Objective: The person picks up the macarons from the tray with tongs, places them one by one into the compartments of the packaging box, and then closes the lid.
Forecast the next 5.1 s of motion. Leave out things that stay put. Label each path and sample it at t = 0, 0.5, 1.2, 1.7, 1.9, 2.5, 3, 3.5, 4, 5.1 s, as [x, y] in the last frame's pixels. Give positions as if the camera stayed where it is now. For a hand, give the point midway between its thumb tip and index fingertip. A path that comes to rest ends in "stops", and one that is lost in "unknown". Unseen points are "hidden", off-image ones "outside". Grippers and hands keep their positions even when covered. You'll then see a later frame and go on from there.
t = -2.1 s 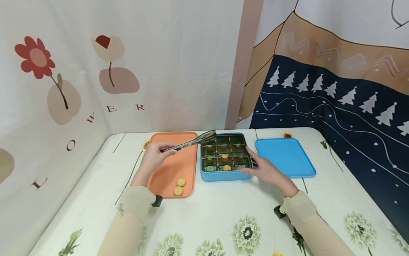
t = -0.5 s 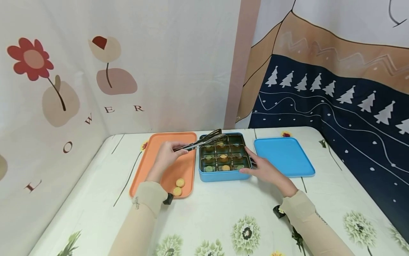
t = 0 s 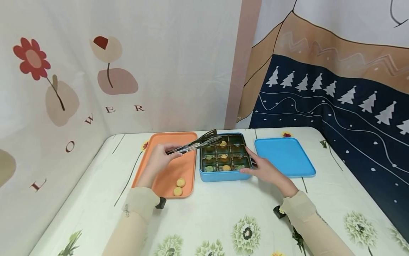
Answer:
metal tongs: [194, 145] [185, 149] [170, 158] [162, 165] [160, 168] [157, 176] [156, 183] [156, 185] [155, 184] [161, 170]
yellow macaron: [181, 182] [181, 182] [181, 182] [181, 182] [181, 182] [181, 182] [181, 182] [181, 182] [180, 179] [186, 161]
left hand: [177, 151] [167, 154] [152, 165] [143, 172] [141, 174] [138, 182] [137, 187] [138, 191] [137, 189] [143, 176]

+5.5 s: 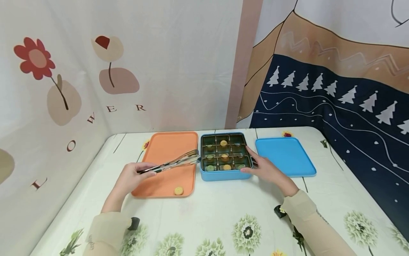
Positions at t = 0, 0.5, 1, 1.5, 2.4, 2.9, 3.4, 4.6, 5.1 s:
metal tongs: [169, 165] [179, 159] [191, 153] [201, 150] [214, 149] [216, 150] [215, 150] [175, 166] [158, 179]
yellow macaron: [192, 157] [202, 151] [214, 147] [224, 143] [235, 144] [236, 146] [238, 155] stops
left hand: [150, 171] [160, 165] [172, 159] [183, 155] [196, 154] [198, 155] [197, 155] [157, 172] [139, 183]

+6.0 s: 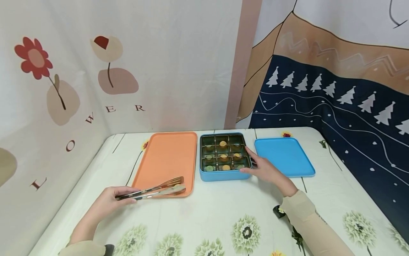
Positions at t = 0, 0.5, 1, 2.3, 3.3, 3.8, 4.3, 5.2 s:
metal tongs: [151, 192] [151, 189] [158, 175] [210, 140] [186, 140] [158, 150] [143, 164] [138, 168]
yellow macaron: [178, 190] [177, 182] [183, 167] hidden [236, 148] stops
left hand: [132, 197] [133, 194] [138, 180] [193, 145] [169, 145] [140, 158] [127, 171] [149, 151]

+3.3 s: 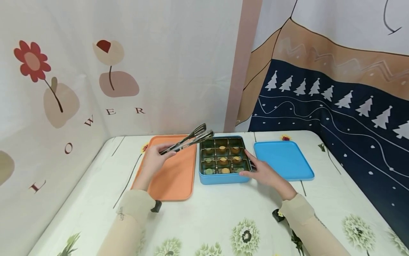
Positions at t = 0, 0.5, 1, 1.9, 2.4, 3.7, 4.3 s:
metal tongs: [186, 142] [158, 152] [143, 166] [139, 170] stops
blue box lid: [284, 160] [284, 160] [284, 160] [284, 160] [284, 160] [277, 154] [239, 141]
left hand: [169, 148] [139, 160] [127, 174] [149, 154] [237, 150] [245, 161] [202, 143]
right hand: [238, 161] [237, 161] [238, 161] [274, 146] [295, 148] unknown

